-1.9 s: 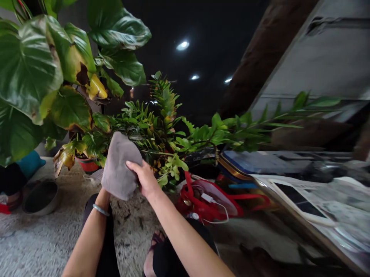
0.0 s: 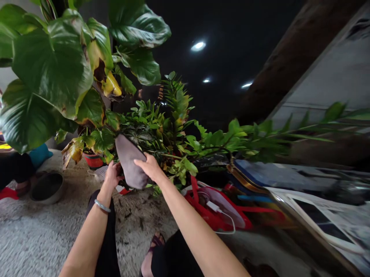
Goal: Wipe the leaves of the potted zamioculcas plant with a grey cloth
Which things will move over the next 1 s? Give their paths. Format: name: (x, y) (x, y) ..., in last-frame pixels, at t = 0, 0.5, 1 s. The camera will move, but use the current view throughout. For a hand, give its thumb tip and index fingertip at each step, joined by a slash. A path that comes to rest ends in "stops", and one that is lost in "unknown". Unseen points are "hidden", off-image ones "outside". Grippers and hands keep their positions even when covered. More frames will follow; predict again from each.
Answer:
grey cloth: (131, 162) (135, 162) (144, 158)
right hand: (134, 163)/(134, 157) (138, 164)/(138, 160) (148, 162)/(149, 160)

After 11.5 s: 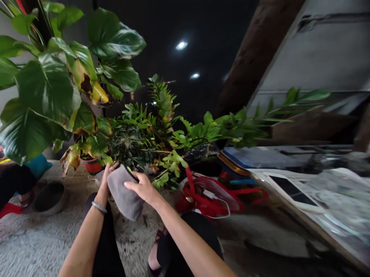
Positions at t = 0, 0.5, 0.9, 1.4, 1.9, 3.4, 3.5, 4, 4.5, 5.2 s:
grey cloth: (125, 192) (129, 199) (135, 164) (122, 158) (129, 151) (123, 177) (123, 178) (125, 178) (121, 148) (141, 163)
right hand: (126, 183)/(124, 180) (133, 193)/(131, 191) (141, 163)/(141, 165) (127, 157)/(126, 157) (134, 155)/(133, 155) (126, 178)/(126, 175) (125, 178)/(124, 173) (127, 171)/(125, 168) (136, 161)/(136, 166) (142, 168)/(145, 175)

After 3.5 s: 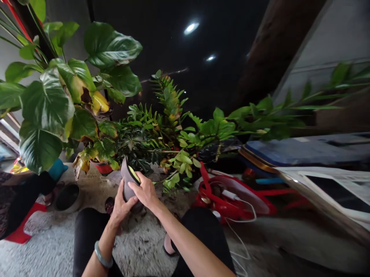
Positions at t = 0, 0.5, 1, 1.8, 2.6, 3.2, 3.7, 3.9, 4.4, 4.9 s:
grey cloth: (129, 182) (131, 182) (124, 153) (144, 169) (148, 168) (149, 177) (147, 176) (133, 145) (124, 164) (135, 170)
left hand: (136, 197)/(126, 179) (136, 188)/(127, 175) (130, 167)/(123, 150) (139, 179)/(141, 158) (142, 182)/(149, 164) (142, 184)/(149, 165) (139, 185)/(147, 166) (130, 162)/(130, 142) (123, 173)/(120, 150) (127, 181)/(132, 166)
right hand: (130, 183)/(129, 178) (132, 176)/(130, 173) (142, 164)/(142, 169) (148, 171)/(152, 177) (152, 167)/(151, 169) unknown

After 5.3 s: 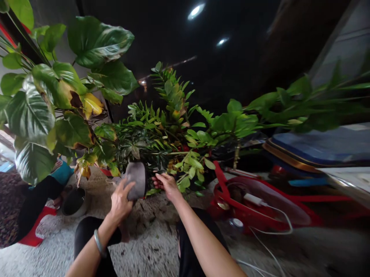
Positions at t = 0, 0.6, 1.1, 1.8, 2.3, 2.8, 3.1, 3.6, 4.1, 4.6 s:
grey cloth: (135, 180) (132, 189) (146, 168) (143, 187) (143, 190) (138, 195) (120, 161) (115, 157) (119, 143) (139, 143)
left hand: (128, 198)/(133, 181) (126, 204)/(131, 186) (134, 184)/(141, 168) (133, 192)/(144, 175) (133, 196)/(144, 180) (127, 203)/(133, 185) (120, 176)/(119, 161) (116, 170)/(114, 156) (121, 159)/(117, 145) (134, 160)/(136, 142)

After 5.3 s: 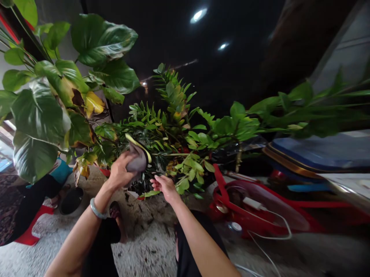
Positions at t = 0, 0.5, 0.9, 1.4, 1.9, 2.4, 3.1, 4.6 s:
grey cloth: (137, 156) (115, 149) (114, 161) (130, 183) (147, 189) (135, 187) (157, 229) (145, 193)
left hand: (133, 174)/(139, 158) (118, 168)/(115, 152) (113, 171)/(108, 157) (125, 192)/(128, 175) (133, 199)/(144, 183) (131, 199)/(136, 182) (151, 249)/(157, 221) (139, 208)/(143, 184)
right hand: (153, 176)/(156, 180) (152, 175)/(155, 179) (154, 176)/(156, 180) (155, 176)/(157, 179) (155, 176)/(157, 179) (155, 176)/(157, 180) (168, 202)/(165, 200) (181, 206)/(176, 203)

